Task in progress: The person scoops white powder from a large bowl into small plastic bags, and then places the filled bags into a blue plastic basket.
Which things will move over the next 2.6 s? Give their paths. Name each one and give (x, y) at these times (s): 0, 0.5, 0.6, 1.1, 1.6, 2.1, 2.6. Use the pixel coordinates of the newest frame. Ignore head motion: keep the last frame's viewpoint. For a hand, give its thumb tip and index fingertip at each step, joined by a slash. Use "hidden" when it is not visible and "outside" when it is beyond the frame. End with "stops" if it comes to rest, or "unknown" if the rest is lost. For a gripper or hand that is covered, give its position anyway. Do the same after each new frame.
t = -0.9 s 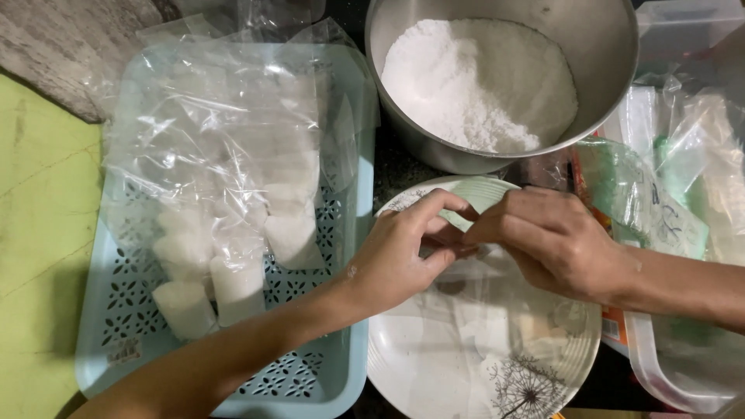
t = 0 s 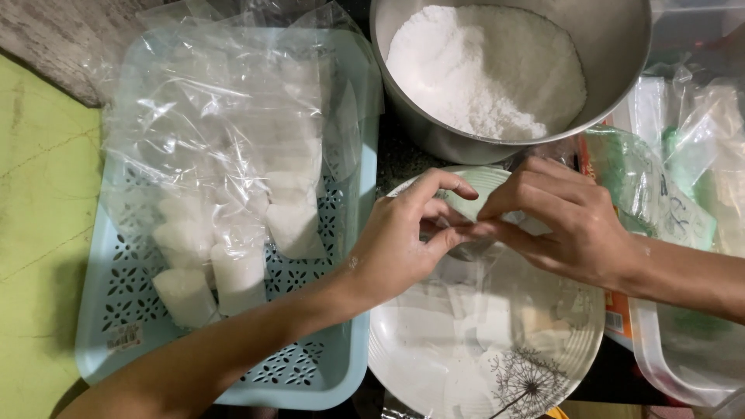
left hand: (470, 236)/(470, 199) (450, 232)/(472, 189) (453, 229)/(470, 189) (441, 239)/(479, 204) (441, 246)/(474, 214) (469, 246)/(478, 206) (469, 239)/(468, 200)
right hand: (477, 231)/(489, 221) (478, 232)/(480, 207) (477, 232)/(482, 200) (486, 220)/(471, 225) (474, 234)/(466, 227) (470, 223)/(484, 219) (473, 248)/(466, 219)

